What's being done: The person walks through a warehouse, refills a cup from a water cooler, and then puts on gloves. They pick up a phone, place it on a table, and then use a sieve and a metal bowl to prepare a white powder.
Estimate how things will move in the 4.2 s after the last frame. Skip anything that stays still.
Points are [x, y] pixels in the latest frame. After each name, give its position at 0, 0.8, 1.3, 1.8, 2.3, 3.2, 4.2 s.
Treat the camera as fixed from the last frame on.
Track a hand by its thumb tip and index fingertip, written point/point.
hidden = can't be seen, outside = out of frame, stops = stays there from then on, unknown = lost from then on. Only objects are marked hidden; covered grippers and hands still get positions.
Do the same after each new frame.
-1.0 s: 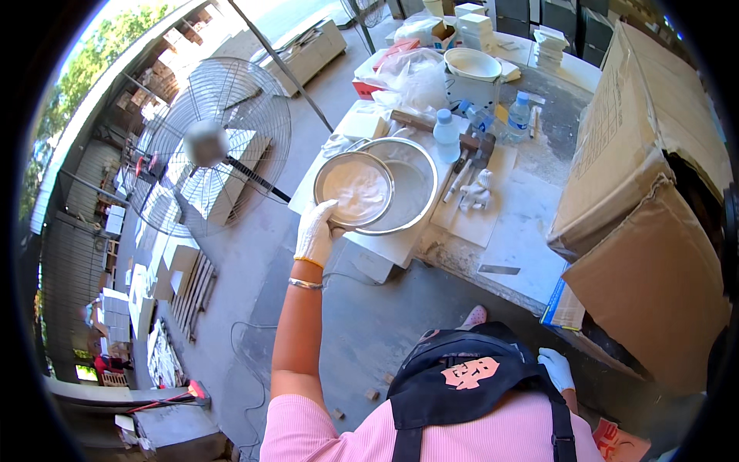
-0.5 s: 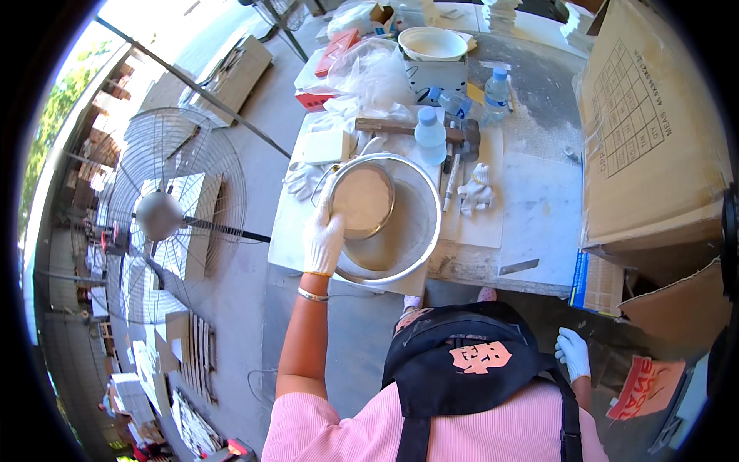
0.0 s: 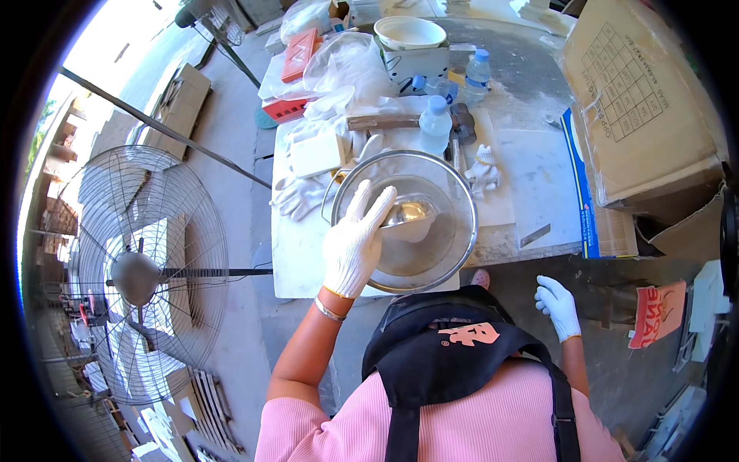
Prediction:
small metal bowl: [401, 216] [408, 240] [401, 236] [398, 237] [392, 228] stops
left hand: [373, 225]/[391, 192] [377, 247]/[409, 225] [375, 239]/[401, 206] [363, 245]/[390, 210] [355, 374]/[330, 355] outside/[295, 458] [181, 410]/[180, 401]
right hand: [542, 290]/[540, 279] [489, 255]/[488, 231] [428, 256]/[423, 215] [433, 255]/[418, 221] [428, 300]/[406, 285] [357, 367]/[355, 356] [270, 370]/[275, 364]

